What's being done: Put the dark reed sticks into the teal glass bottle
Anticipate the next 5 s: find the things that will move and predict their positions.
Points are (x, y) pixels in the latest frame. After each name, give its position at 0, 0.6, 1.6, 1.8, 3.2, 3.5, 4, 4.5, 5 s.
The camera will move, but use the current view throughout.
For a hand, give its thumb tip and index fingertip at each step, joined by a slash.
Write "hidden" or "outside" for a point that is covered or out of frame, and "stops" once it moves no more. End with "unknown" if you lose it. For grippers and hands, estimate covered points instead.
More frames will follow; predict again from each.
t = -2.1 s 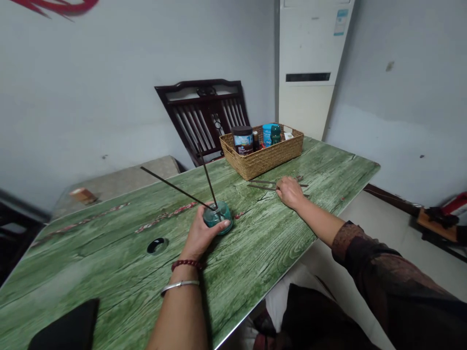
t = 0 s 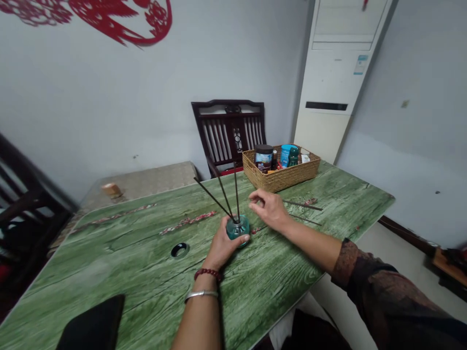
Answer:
dark reed stick: (303, 220) (284, 212) (240, 188) (236, 190) (247, 191) (247, 191) (247, 191) hidden hidden
dark reed stick: (301, 205) (301, 205) (301, 205) (301, 205) (292, 207) (292, 209) (286, 188) (248, 183) (255, 198)
right hand: (252, 204)/(250, 200) (289, 214)/(290, 215) (238, 194)/(242, 193) (239, 204)/(240, 202) (295, 209)/(293, 209) (296, 208)/(294, 209) (290, 192)/(287, 191) (242, 191)/(246, 191) (270, 209)/(267, 207)

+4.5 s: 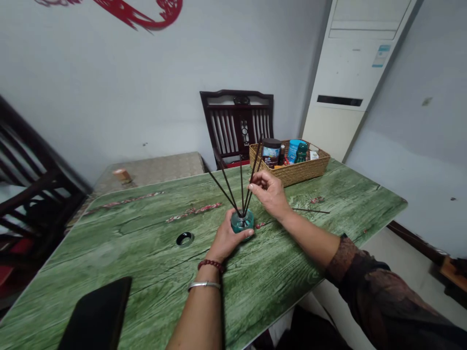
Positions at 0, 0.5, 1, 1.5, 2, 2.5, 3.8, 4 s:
teal glass bottle: (243, 222) (242, 226) (244, 226) (245, 221) (242, 222) (244, 223) (226, 194) (226, 194)
dark reed stick: (253, 178) (260, 193) (260, 193) (260, 193) hidden hidden hidden hidden
dark reed stick: (308, 210) (308, 210) (299, 217) (308, 185) (256, 176) (250, 185) hidden hidden
left hand: (252, 231)/(241, 213) (256, 237)/(243, 216) (257, 238)/(243, 216) (252, 231)/(241, 211) (252, 232)/(241, 212) (253, 232)/(242, 213) (213, 200)/(204, 194) (208, 213)/(193, 195)
right hand: (248, 186)/(251, 186) (274, 206)/(271, 203) (303, 216)/(305, 223) (304, 191)/(303, 188) (248, 190)/(251, 188) (258, 204)/(256, 200) (264, 209)/(266, 208) (266, 201)/(265, 192)

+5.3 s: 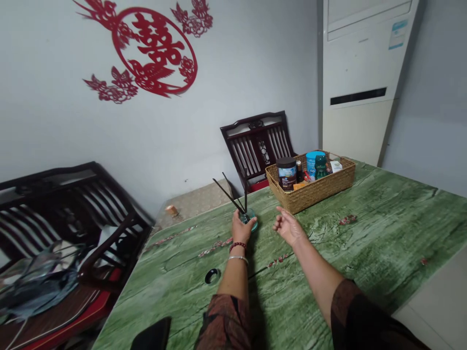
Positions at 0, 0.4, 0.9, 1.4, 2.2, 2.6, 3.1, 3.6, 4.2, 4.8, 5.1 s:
teal glass bottle: (249, 221) (258, 251) (256, 260) (260, 257) (260, 263) (260, 262) (257, 259) (257, 261) stops
ring-shaped bottle cap: (212, 277) (212, 277) (212, 277) (212, 277) (212, 277) (219, 271) (247, 250) (255, 253) (256, 252) (257, 252) (249, 255)
bunch of dark reed sticks: (235, 195) (247, 219) (242, 230) (267, 192) (326, 227) (330, 228) stops
left hand: (257, 218)/(243, 207) (267, 252)/(251, 235) (270, 264)/(257, 243) (271, 263)/(256, 242) (254, 258)/(245, 241) (225, 265)/(226, 260) (251, 254)/(241, 249) (256, 258)/(250, 245) (253, 258)/(250, 241) (257, 258)/(254, 240) (256, 256)/(246, 247)
right hand: (280, 212)/(278, 209) (254, 237)/(256, 210) (240, 250)/(242, 247) (252, 204)/(255, 207) (321, 229)/(324, 223) (270, 280)/(261, 242) (255, 279)/(254, 247) (256, 280)/(254, 249) (255, 280)/(254, 248) (254, 280)/(255, 249) (252, 283)/(254, 252)

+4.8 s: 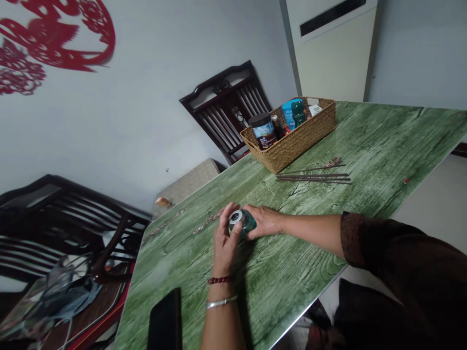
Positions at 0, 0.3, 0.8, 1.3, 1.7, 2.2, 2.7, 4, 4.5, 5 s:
left hand: (239, 222)/(234, 206) (239, 220)/(228, 215) (236, 224)/(230, 213) (240, 224)/(235, 213) (241, 225)/(231, 213) (235, 226)/(223, 207) (241, 226)/(227, 206) (243, 222)/(238, 211) (234, 229)/(231, 214) (226, 244)/(224, 236)
right hand: (244, 241)/(241, 214) (242, 244)/(240, 217) (243, 244)/(241, 217) (243, 244)/(241, 217) (244, 244)/(239, 217) (244, 244)/(239, 216) (245, 244)/(240, 217) (245, 240)/(239, 215) (247, 236)/(239, 210) (270, 207)/(276, 209)

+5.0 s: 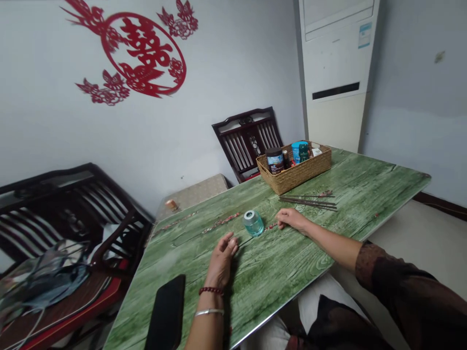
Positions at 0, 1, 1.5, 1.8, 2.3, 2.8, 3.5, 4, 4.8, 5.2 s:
left hand: (236, 239)/(232, 235) (252, 241)/(238, 250) (244, 233)/(236, 236) (234, 213)/(235, 209) (247, 219)/(245, 209) (249, 219)/(248, 210) (253, 219)/(246, 211) (229, 219)/(233, 210) unknown
right hand: (273, 217)/(277, 220) (268, 225)/(285, 226) (265, 226)/(273, 222) (251, 233)/(251, 209) (251, 238)/(250, 216) stops

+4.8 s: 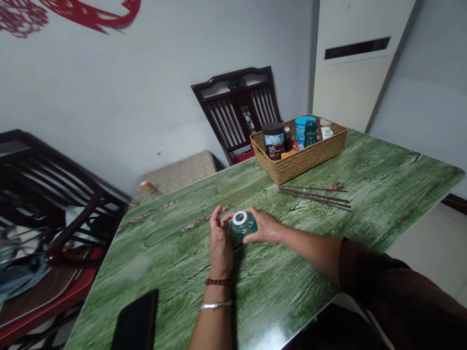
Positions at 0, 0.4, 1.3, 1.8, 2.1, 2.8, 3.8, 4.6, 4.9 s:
ring-shaped bottle cap: (240, 218) (239, 217) (208, 238) (209, 242) stops
dark reed stick: hidden hidden hidden hidden hidden (310, 199) (304, 200) (243, 186) (240, 199)
right hand: (243, 244)/(242, 214) (243, 244)/(241, 214) (244, 244)/(242, 215) (250, 234)/(246, 205) (302, 198)/(300, 195) (313, 203)/(313, 201) (310, 203)/(308, 205) (237, 203)/(244, 196) (269, 196)/(269, 193)

